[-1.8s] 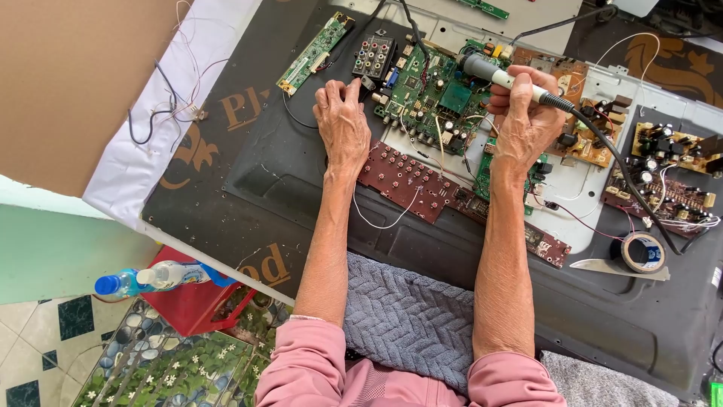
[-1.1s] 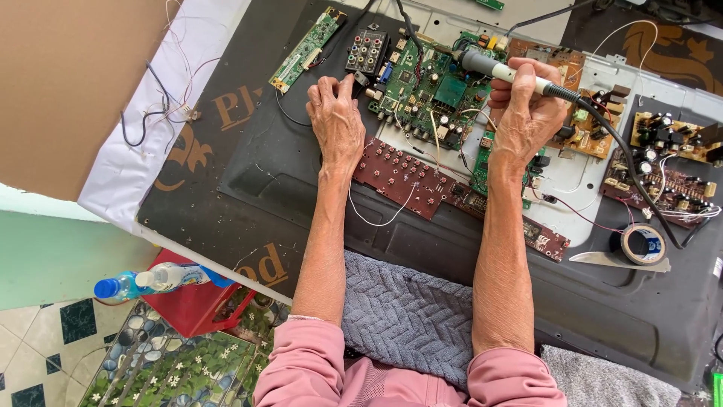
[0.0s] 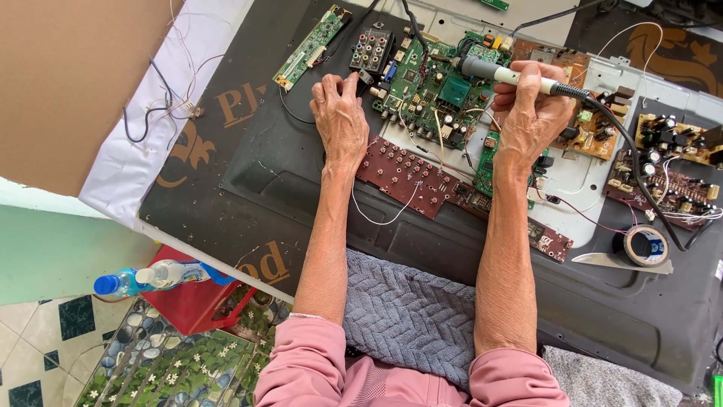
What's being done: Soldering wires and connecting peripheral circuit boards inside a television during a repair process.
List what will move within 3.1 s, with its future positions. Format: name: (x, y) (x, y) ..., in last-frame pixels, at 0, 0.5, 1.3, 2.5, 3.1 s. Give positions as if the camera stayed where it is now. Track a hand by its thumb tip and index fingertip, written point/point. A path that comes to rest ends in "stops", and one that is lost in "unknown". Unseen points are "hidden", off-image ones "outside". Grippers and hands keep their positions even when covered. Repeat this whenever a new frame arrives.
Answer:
white and grey soldering iron: (507, 75) (510, 75) (503, 76) (502, 76) (551, 65)
right hand: (535, 66)/(517, 69) (537, 66)/(516, 70) (531, 66)/(512, 69) (530, 67)/(510, 72) (588, 63)/(562, 60)

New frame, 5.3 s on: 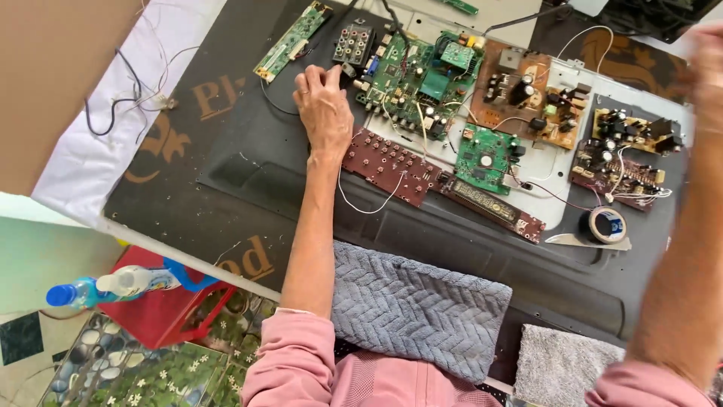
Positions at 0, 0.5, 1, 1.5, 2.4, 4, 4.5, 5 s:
black cable with multi-wire connector: (406, 44) (391, 47) (379, 67) (371, 65) hidden hidden hidden hidden
left hand: (339, 91)/(339, 72) (321, 88)/(318, 67) (340, 96)/(337, 73) (354, 111)/(359, 92) (353, 112)/(362, 99) stops

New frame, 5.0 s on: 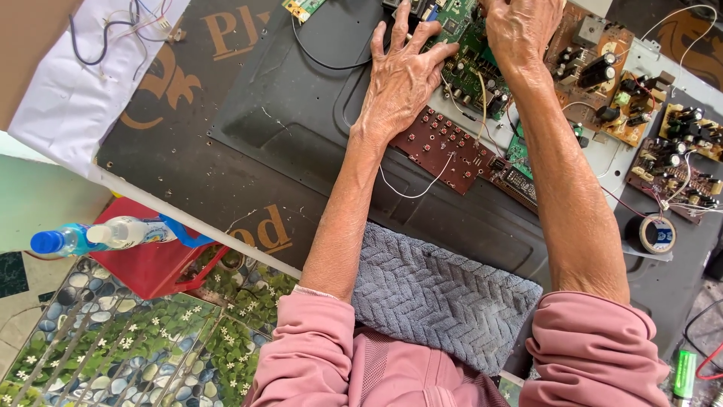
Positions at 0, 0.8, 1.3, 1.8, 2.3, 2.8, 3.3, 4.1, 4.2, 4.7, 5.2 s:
black cable with multi-wire connector: hidden (465, 29) (462, 36) (460, 39) (461, 52) (458, 54) (464, 48) (469, 44) (470, 45) (461, 48) (453, 34)
left hand: (434, 64)/(455, 48) (453, 50)/(452, 42) (449, 53)/(447, 49) (445, 54)/(445, 53) (445, 62)/(445, 63) (443, 65)/(440, 66) (457, 52)/(453, 46) (458, 38)/(466, 27) (453, 41)/(475, 32) (462, 49)/(462, 41) (449, 37)/(448, 28)
right hand: outside (464, 13)/(473, 22) (466, 24)/(472, 36) (468, 35)/(466, 40) (465, 38)/(479, 58) (464, 38)/(474, 56) (474, 31)/(483, 53) (474, 27)/(478, 50) (477, 28)/(475, 47) (474, 36)/(471, 30) (456, 40)/(462, 42)

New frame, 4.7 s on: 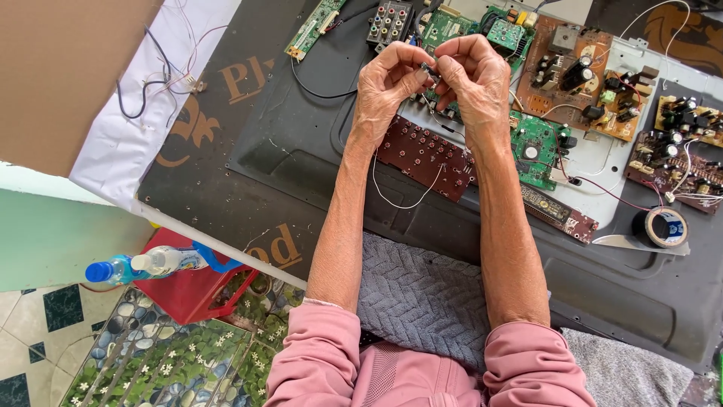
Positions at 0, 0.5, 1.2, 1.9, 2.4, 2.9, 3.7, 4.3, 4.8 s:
black cable with multi-wire connector: (430, 70) (422, 59) (423, 58) (423, 55) (428, 61) (432, 63) (432, 64) (420, 58) (422, 56)
left hand: (429, 71)/(428, 64) (419, 62)/(417, 55) (421, 64)/(417, 58) (421, 62)/(418, 58) (429, 67)/(424, 67) (432, 71)/(427, 70) (431, 73)/(426, 73) (416, 61)/(416, 51) (418, 60)/(406, 34)
right hand: (441, 58)/(438, 53) (426, 64)/(431, 64) (435, 71)/(436, 71) (430, 59)/(432, 58) (440, 64)/(436, 67) (444, 70)/(440, 67) (446, 68)/(438, 68) (431, 57)/(424, 58) (426, 61)/(427, 59)

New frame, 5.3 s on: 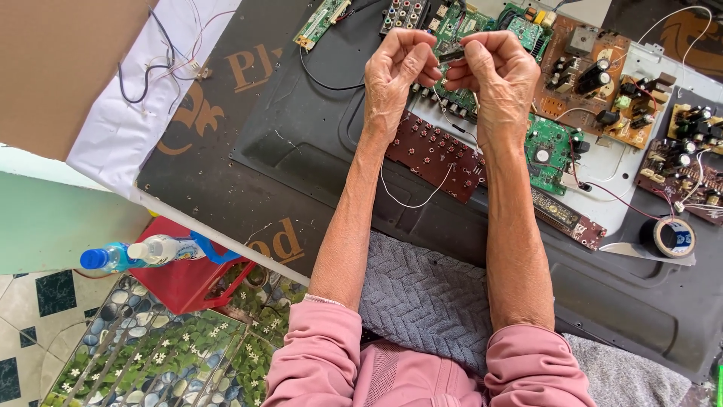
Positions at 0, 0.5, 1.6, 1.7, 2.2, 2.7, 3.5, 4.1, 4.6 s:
left hand: (426, 47)/(434, 43) (435, 56)/(433, 52) (446, 63)/(444, 63) (443, 62)/(441, 64) (430, 61)/(433, 61) (427, 65)/(428, 66) (430, 67)/(427, 68) (433, 64)/(431, 65) (431, 53)/(432, 65)
right hand: (470, 42)/(464, 45) (456, 52)/(457, 52) (455, 54)/(462, 60) (451, 57)/(461, 59) (441, 63)/(450, 61) (439, 64)/(447, 64) (440, 62)/(447, 63) (446, 59)/(453, 63) (473, 39)/(465, 43)

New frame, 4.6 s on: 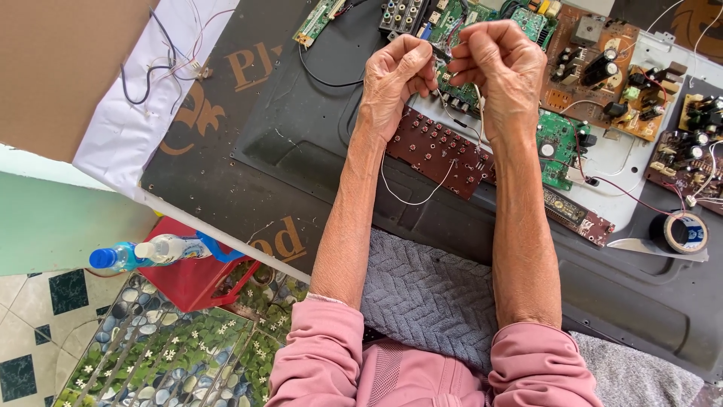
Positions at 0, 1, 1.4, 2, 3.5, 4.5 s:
black cable with multi-wire connector: (445, 50) (466, 45) (459, 57) (439, 42) (447, 64) (446, 52)
left hand: (428, 48)/(430, 60) (447, 55)/(443, 62) (456, 65)/(469, 35) (439, 46)/(437, 37) (443, 73)/(443, 68) (444, 59)/(445, 50)
right hand: (471, 32)/(463, 36) (470, 35)/(477, 43) (465, 37)/(462, 48) (453, 47)/(449, 47) (456, 73)/(458, 76) (457, 51)/(456, 58)

